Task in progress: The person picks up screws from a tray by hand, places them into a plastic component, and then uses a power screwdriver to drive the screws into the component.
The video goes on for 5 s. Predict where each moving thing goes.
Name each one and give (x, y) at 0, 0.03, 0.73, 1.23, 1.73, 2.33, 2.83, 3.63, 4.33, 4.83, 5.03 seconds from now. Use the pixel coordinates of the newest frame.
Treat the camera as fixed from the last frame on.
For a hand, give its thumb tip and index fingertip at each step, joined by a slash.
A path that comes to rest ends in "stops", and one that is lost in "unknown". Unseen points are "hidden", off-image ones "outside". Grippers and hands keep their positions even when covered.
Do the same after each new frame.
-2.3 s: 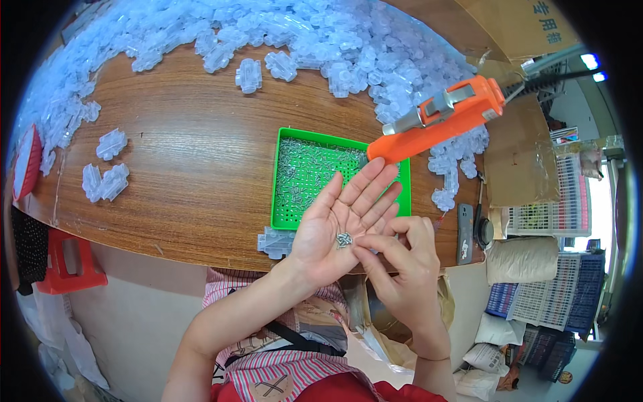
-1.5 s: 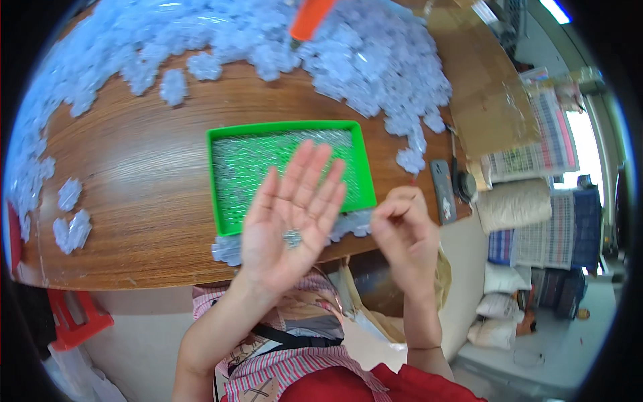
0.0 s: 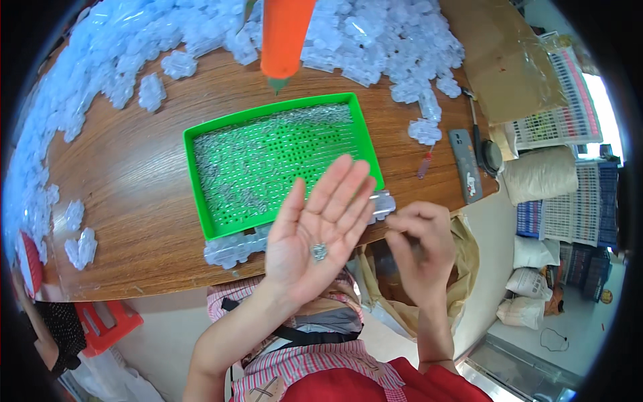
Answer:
bunch of small silver screws: (320, 252) (323, 251) (321, 258) (306, 256) (291, 253) (319, 265) (316, 259) (277, 252) (306, 254) (311, 262) (314, 261)
right hand: (388, 234)/(389, 221) (379, 247)/(380, 233) (363, 249)/(367, 242) (384, 221)/(387, 215) (381, 221)/(387, 215) (337, 265)/(329, 256) (356, 243)/(358, 237) (366, 219)/(369, 212) (346, 253)/(342, 241) (323, 255)/(320, 245) (324, 256)/(323, 245)

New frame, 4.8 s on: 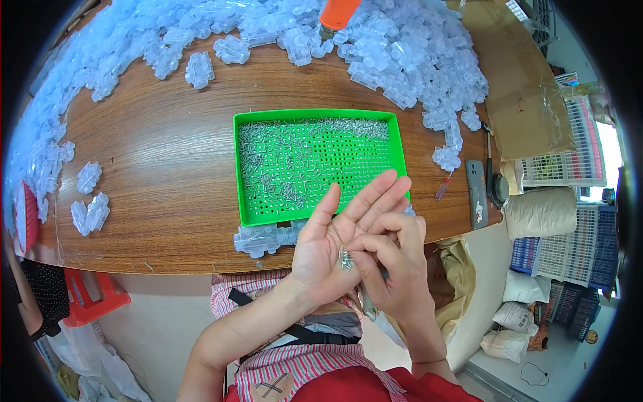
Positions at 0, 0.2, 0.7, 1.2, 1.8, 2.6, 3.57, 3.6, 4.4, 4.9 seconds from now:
bunch of small silver screws: (345, 259) (347, 259) (348, 256) (283, 246) hidden hidden (296, 246) (293, 245) hidden hidden
small silver screw: hidden hidden hidden hidden hidden hidden (374, 234) (372, 234) (362, 237) (364, 235)
left hand: (332, 185)/(388, 174) (333, 183)/(389, 173) (334, 182)/(386, 169) (257, 175)/(297, 142) unknown
right hand: (353, 255)/(354, 245) (355, 256)/(358, 245) (365, 249)/(367, 245) (391, 234)/(398, 225) (379, 230)/(385, 221) (353, 262)/(345, 246) (378, 242)/(381, 233) (376, 242)/(378, 233) (365, 245)/(369, 238) (368, 241)/(373, 236)

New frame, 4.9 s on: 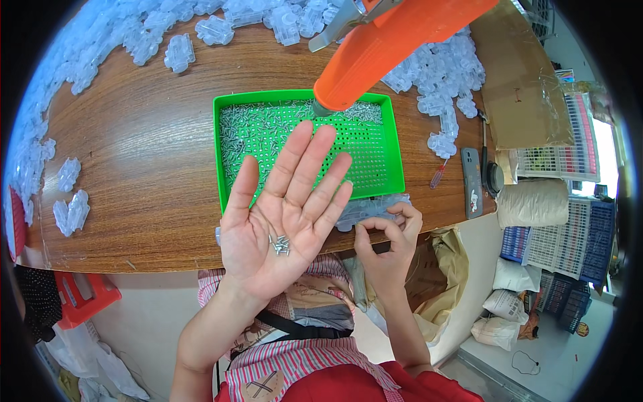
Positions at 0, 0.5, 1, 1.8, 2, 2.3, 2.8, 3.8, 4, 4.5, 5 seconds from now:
bunch of small silver screws: hidden hidden (322, 252) (311, 254) (287, 250) (270, 256) (278, 259) (294, 265) (262, 258) (223, 265) (225, 267)
small silver screw: hidden hidden hidden hidden hidden hidden hidden (336, 240) (332, 236) (325, 229) (325, 226)
right hand: (359, 231)/(365, 226) (361, 227)/(369, 221) (345, 252)/(341, 242) (355, 247)/(362, 238) (364, 233)/(371, 224) (352, 225)/(353, 218) (347, 223)/(347, 214) (331, 245)/(337, 239) (396, 218)/(405, 211) (333, 231)/(331, 222) (331, 229)/(335, 217)

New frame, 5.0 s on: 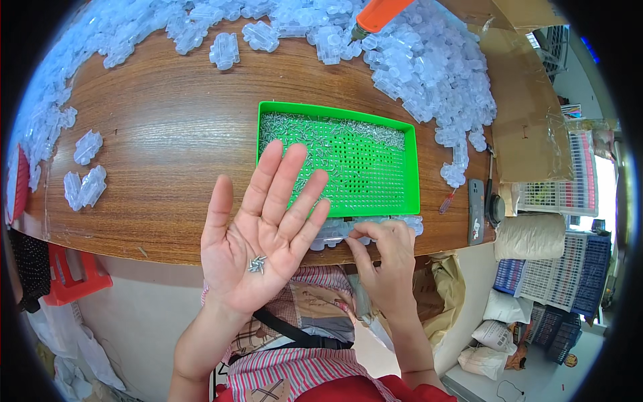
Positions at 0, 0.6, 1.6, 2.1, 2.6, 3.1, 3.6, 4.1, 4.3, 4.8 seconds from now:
bunch of small silver screws: (257, 264) (262, 267) (310, 275) (310, 289) hidden hidden hidden (247, 288) (257, 284) (298, 277)
small silver screw: hidden hidden hidden (359, 237) (362, 252) (363, 263) (339, 245) (329, 245) hidden hidden
right hand: (351, 241)/(357, 230) (352, 242)/(357, 229) (329, 273)/(328, 262) (360, 244)/(364, 234) (369, 257)/(371, 249) (365, 270)/(369, 263) (342, 253)/(346, 244) (338, 250)/(339, 243) (350, 250)/(356, 243) (322, 282)/(316, 273)

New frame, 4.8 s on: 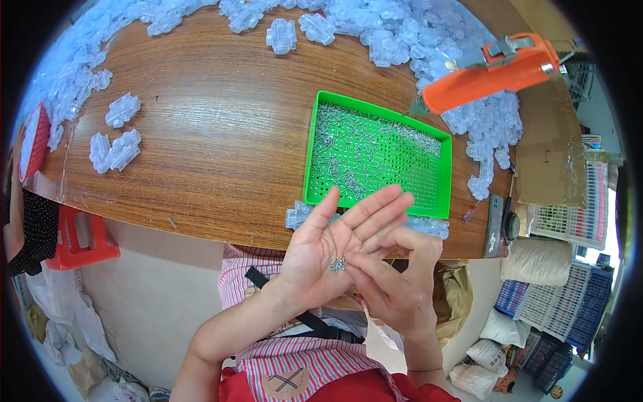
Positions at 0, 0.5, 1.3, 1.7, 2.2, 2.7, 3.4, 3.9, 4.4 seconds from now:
bunch of small silver screws: (338, 264) (326, 261) (290, 255) (271, 251) (291, 252) (310, 253) (324, 241) (334, 232) hidden
left hand: (330, 188)/(392, 190) (318, 185)/(375, 182) unknown
right hand: (357, 272)/(356, 261) (364, 267)/(370, 259) (358, 237)/(359, 230) (358, 237)/(358, 226) (357, 236)/(356, 223) (331, 262)/(324, 242) (333, 252)/(339, 244) (360, 219)/(364, 214) (353, 224)/(359, 213)

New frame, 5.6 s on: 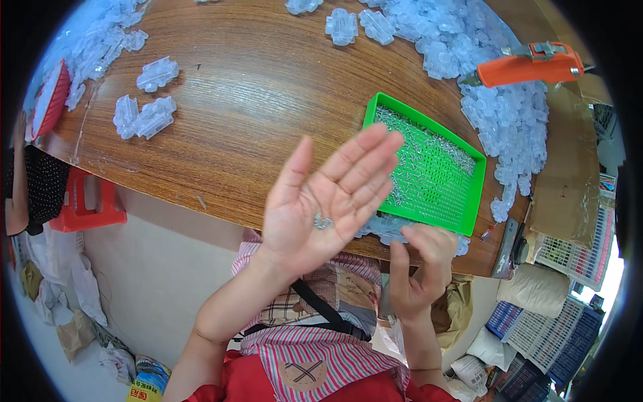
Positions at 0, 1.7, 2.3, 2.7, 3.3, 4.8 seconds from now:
bunch of small silver screws: (321, 221) hidden (338, 231) (337, 232) (275, 199) hidden
orange power screwdriver: (529, 66) (529, 66) (529, 66) (529, 66) (529, 66) (548, 130)
right hand: (387, 243)/(402, 232) (361, 239)/(368, 234) (360, 246)/(362, 229) (356, 245)/(360, 235) (346, 231)/(350, 224) (508, 100)/(523, 82)

